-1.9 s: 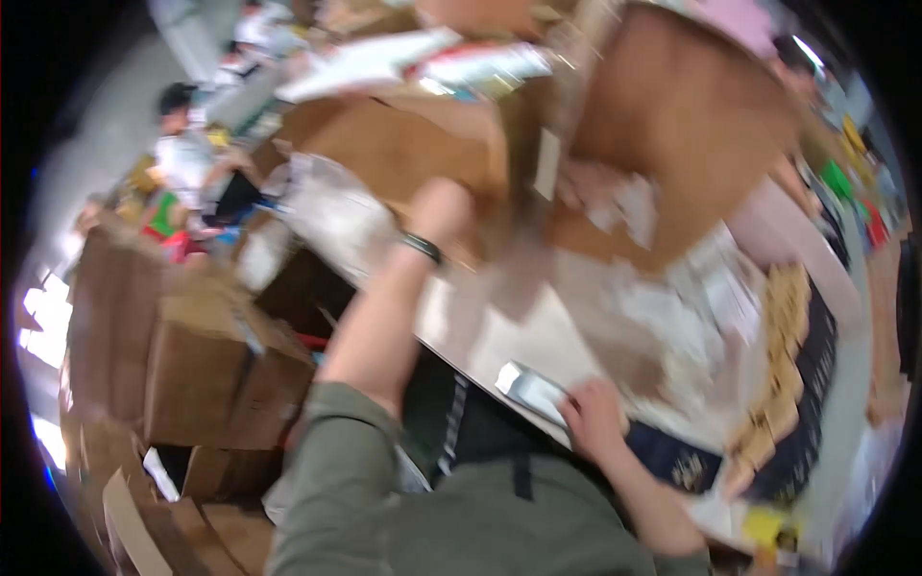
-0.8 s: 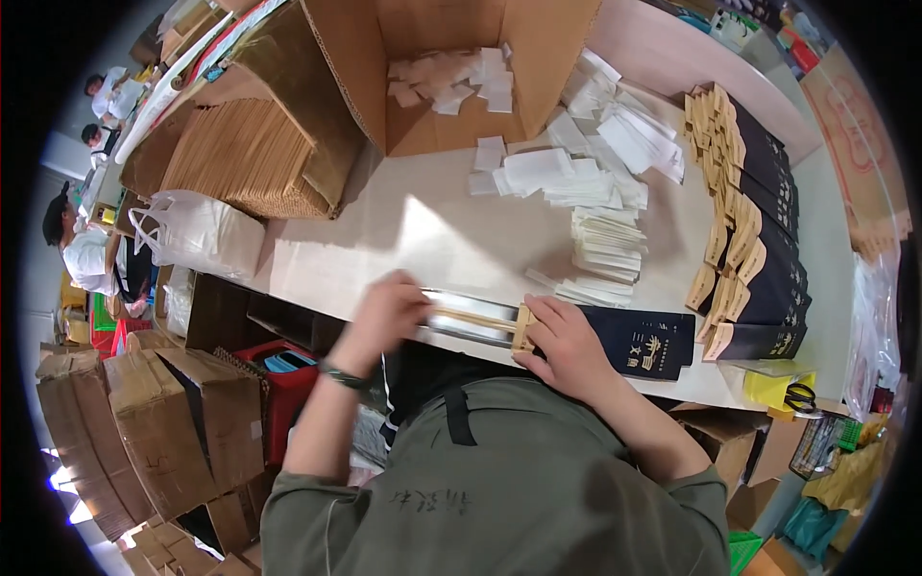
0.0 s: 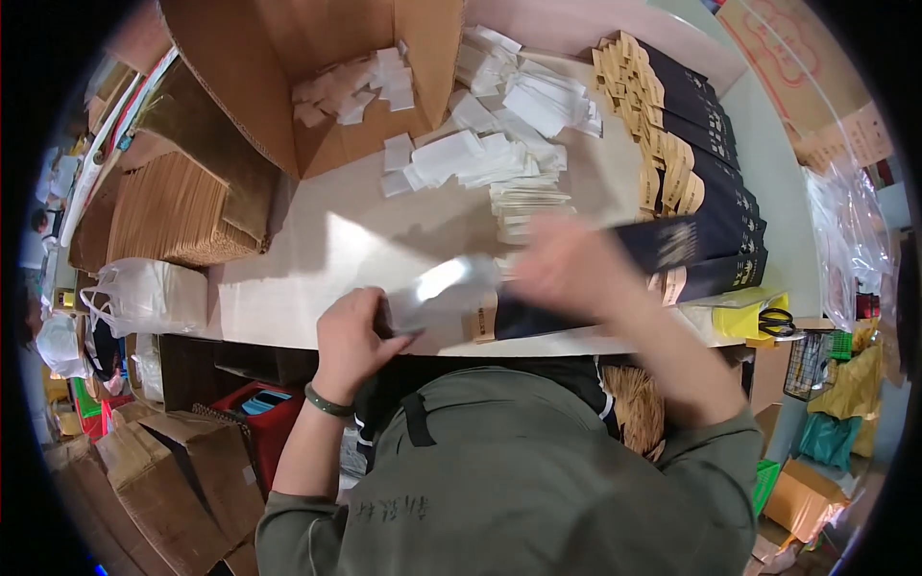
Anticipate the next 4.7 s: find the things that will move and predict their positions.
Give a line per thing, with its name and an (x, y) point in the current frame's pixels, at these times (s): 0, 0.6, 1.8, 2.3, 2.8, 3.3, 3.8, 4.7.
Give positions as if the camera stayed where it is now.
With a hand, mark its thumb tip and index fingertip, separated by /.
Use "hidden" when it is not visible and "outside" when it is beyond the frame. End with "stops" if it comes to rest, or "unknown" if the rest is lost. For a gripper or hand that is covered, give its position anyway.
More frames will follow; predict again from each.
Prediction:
metal scoop: (439, 294) (438, 291) (400, 324) (400, 324) (400, 324) (400, 324) (400, 324) (386, 316)
navy paper sleeve: (540, 317) (584, 300) (532, 316) (532, 316) (532, 316) (532, 316) (541, 297) (562, 321)
small white square packet: (395, 183) (395, 183) (387, 197) (399, 251) (415, 311) hidden hidden hidden
folded white napkin: hidden hidden hidden (443, 166) (398, 247) (411, 320) (409, 313) hidden
left hand: (409, 335)/(383, 308) (422, 344)/(400, 305) (394, 209)/(384, 179) (410, 339)/(420, 303) (201, 208)/(197, 203) (236, 208)/(237, 210) (307, 327)/(312, 327) (449, 316)/(435, 279)
right hand: (531, 276)/(542, 275) (483, 319)/(506, 315) (495, 265)/(492, 258) (470, 151)/(463, 151) (417, 261)/(425, 251) (440, 332)/(444, 314) (473, 340)/(478, 313) (483, 339)/(469, 313)

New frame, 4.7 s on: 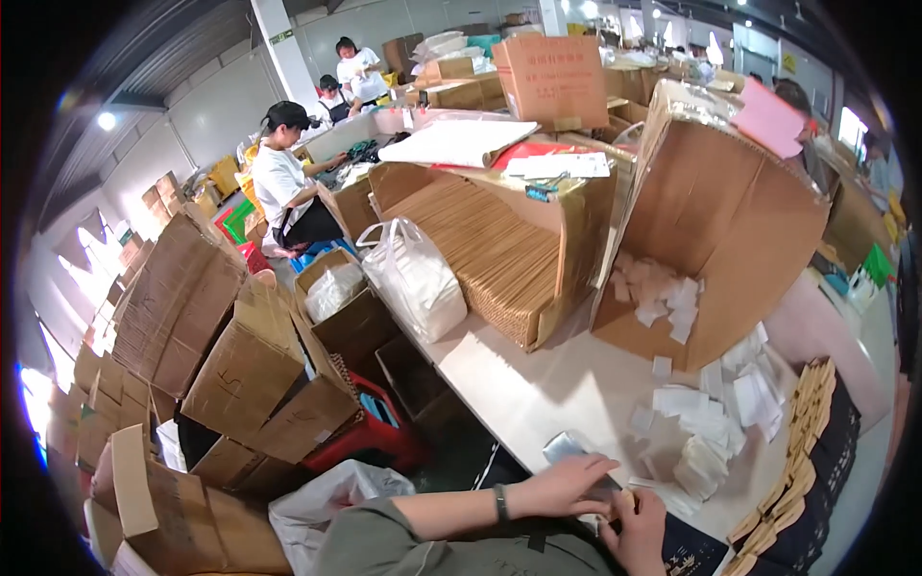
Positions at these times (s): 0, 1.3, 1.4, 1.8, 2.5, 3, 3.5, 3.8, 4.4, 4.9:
metal scoop: (579, 465) (600, 490) (598, 468) (598, 468) (598, 468) (598, 468) (598, 468) (598, 468) (598, 468) (622, 459)
pair of wooden chopsticks: hidden hidden hidden hidden hidden hidden (472, 244) (543, 453) hidden hidden
small white square packet: (641, 419) (641, 419) (641, 419) (632, 402) (572, 459) hidden hidden hidden hidden hidden
folded white napkin: hidden hidden hidden hidden (660, 401) (572, 470) (575, 467) (575, 467) hidden hidden
left hand: (604, 494)/(618, 466) (569, 502)/(604, 469) (601, 469)/(620, 438) (624, 408)/(623, 391) (570, 467)/(554, 460) (524, 293)/(511, 289) (454, 306)/(464, 306) (498, 416)/(502, 414) (598, 494)/(607, 472) (574, 497)/(576, 475)
right hand: (606, 524)/(618, 502) (607, 503)/(612, 506) (632, 491)/(636, 489) (661, 453)/(665, 445) (664, 413)/(669, 417) (584, 493)/(586, 488) (605, 522)/(627, 506) (596, 526)/(615, 508) (591, 513)/(605, 495) (679, 521)/(697, 509)

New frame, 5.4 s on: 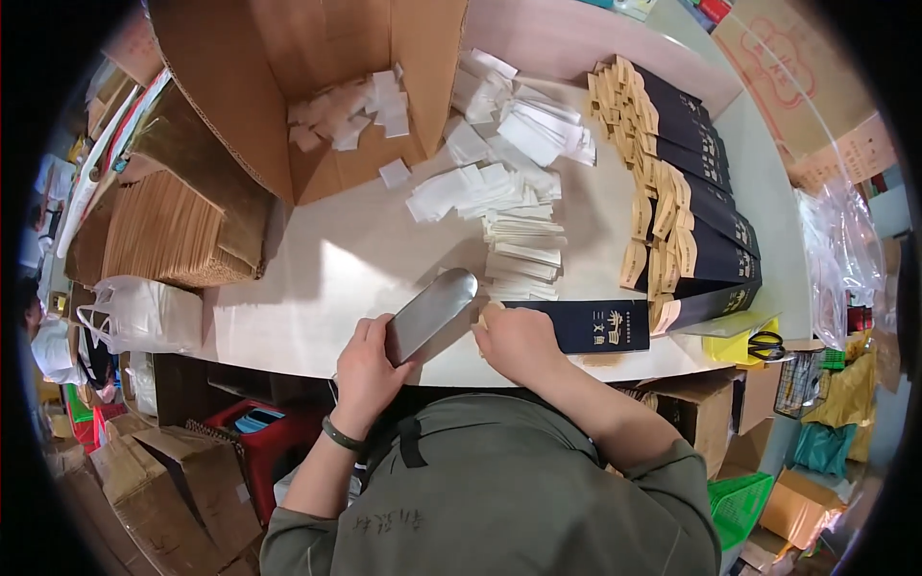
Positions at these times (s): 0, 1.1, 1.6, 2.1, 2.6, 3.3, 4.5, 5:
metal scoop: (431, 314) (347, 354) (347, 354) (347, 354) (347, 354) (347, 354) (399, 328) (497, 334)
navy paper sleeve: (572, 325) (526, 334) (526, 334) (526, 334) (526, 334) (526, 334) (609, 307) (704, 151)
small white square packet: (395, 173) (349, 233) (365, 329) (357, 345) hidden hidden hidden hidden
folded white napkin: hidden (438, 197) (439, 204) (385, 346) (396, 344) (384, 346) hidden hidden
left hand: (411, 358)/(389, 319) (367, 243)/(367, 236) (351, 326)/(340, 299) (209, 229)/(209, 224) (208, 232)/(207, 229) (319, 353)/(326, 355) (371, 343)/(354, 319) (463, 390)/(455, 362)
right hand: (474, 328)/(495, 333) (432, 246)/(425, 237) (451, 194)/(450, 195) (393, 322)/(397, 318) (395, 305)/(393, 290) (404, 347)/(412, 334) (457, 325)/(461, 321) (482, 360)/(491, 337)

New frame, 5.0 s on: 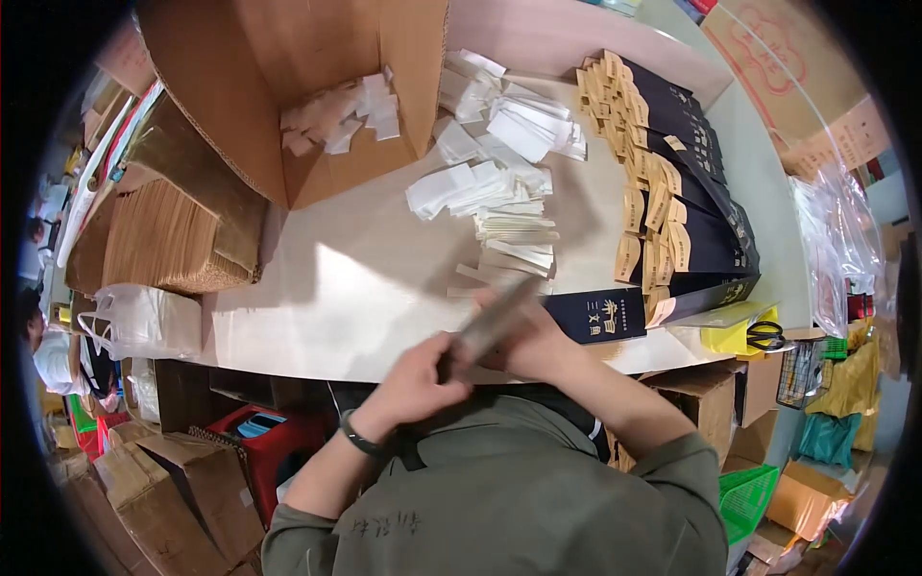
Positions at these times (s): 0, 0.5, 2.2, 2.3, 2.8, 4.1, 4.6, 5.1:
metal scoop: (490, 325) (422, 357) (402, 351) stops
navy paper sleeve: (579, 318) (555, 321) (535, 325) (535, 325) (535, 325) (535, 325) (535, 325) (544, 323)
pair of wooden chopsticks: hidden hidden hidden hidden hidden (161, 271) (354, 286) (376, 310)
folded white napkin: hidden hidden (438, 211) (435, 233) (445, 236) stops
left hand: (460, 385)/(452, 357) (414, 392)/(406, 330) (354, 211)/(358, 191) (351, 208)/(351, 194) (386, 348)/(389, 319) (200, 319)/(204, 313) (318, 345)/(323, 334) (315, 333)/(319, 323)
right hand: (479, 355)/(487, 332) (453, 345)/(463, 339) (477, 207)/(472, 192) (462, 261)/(456, 243) (478, 296)/(475, 283) (416, 355)/(420, 349) (415, 331)/(418, 323) (442, 353)/(452, 321)

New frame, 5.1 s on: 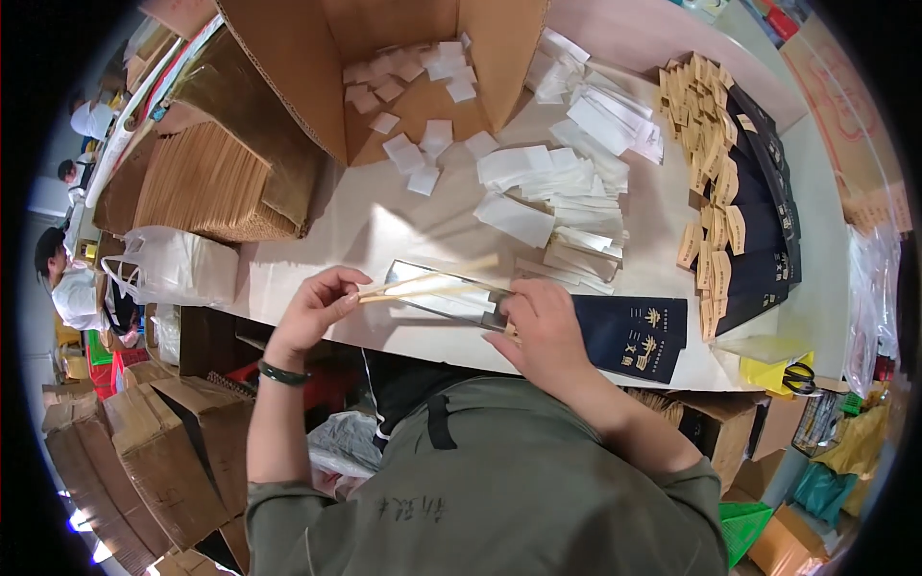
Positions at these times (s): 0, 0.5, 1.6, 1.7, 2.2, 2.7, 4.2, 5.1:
metal scoop: (444, 295) (444, 295) (508, 299) (474, 297) (467, 324) (439, 324) (439, 324) (467, 315)
navy paper sleeve: hidden (636, 355) (633, 326) (625, 324) (606, 320) (589, 322) (606, 321) (611, 328)
pair of wooden chopsticks: (428, 284) (478, 304) hidden hidden hidden hidden hidden hidden
small white square packet: (424, 179) (424, 179) (424, 179) (424, 179) (424, 179) (419, 164) (397, 323) hidden
left hand: (360, 299)/(365, 289) (448, 302)/(452, 290) (489, 363)/(479, 320) (458, 344)/(440, 304) (458, 338)/(458, 276) (426, 198)/(429, 182) (271, 294)/(276, 293) (481, 341)/(467, 286)
right hand: (492, 338)/(508, 307) (508, 345)/(523, 320) (532, 335)/(552, 321) (526, 327)/(548, 323) (506, 300)/(518, 294) (612, 249)/(618, 249) (493, 342)/(503, 320) (509, 350)/(496, 320)

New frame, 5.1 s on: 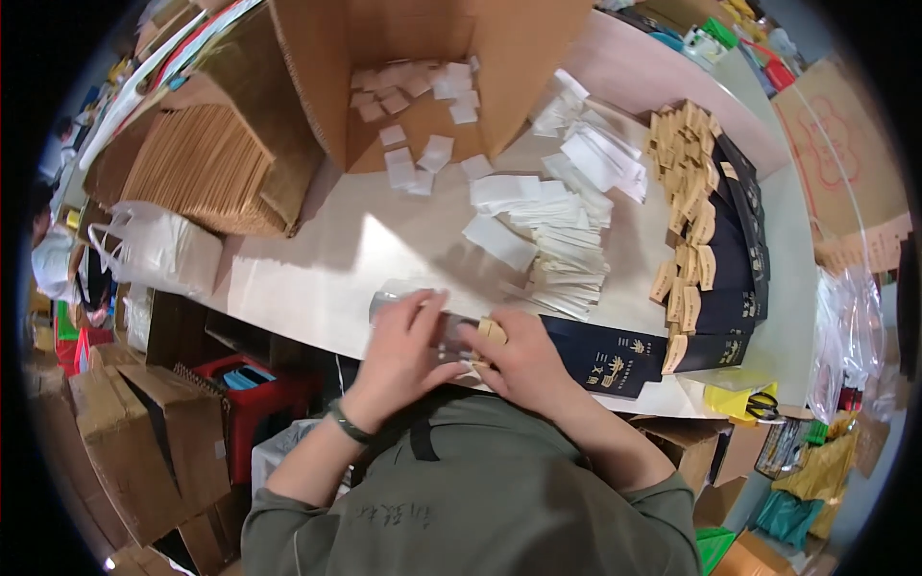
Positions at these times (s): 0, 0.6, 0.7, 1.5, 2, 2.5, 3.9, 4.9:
metal scoop: (447, 331) (573, 362) (515, 321) (403, 350) stops
navy paper sleeve: hidden (636, 359) (609, 352) (561, 350) stops
pair of wooden chopsticks: hidden hidden hidden hidden hidden hidden (420, 249) (263, 221)
small white square packet: (401, 174) (401, 174) (401, 174) (402, 164) (406, 276) (420, 340) hidden hidden
folded white napkin: (500, 242) (500, 242) (500, 242) (500, 242) (490, 235) (444, 263) (406, 337) (408, 336)
left hand: (458, 357)/(450, 303) (504, 405)/(516, 357) (467, 384)/(466, 339) (411, 217)/(411, 189) (394, 272)/(390, 257) (315, 270)/(296, 248) (363, 317)/(364, 309) (236, 300)/(244, 301)
right hand: (484, 368)/(474, 338) (518, 367)/(526, 340) (512, 358)/(527, 342) (519, 298)/(524, 292) (513, 252)/(517, 245) (473, 279)/(479, 276) (421, 343)/(426, 334) (390, 361)/(393, 356)

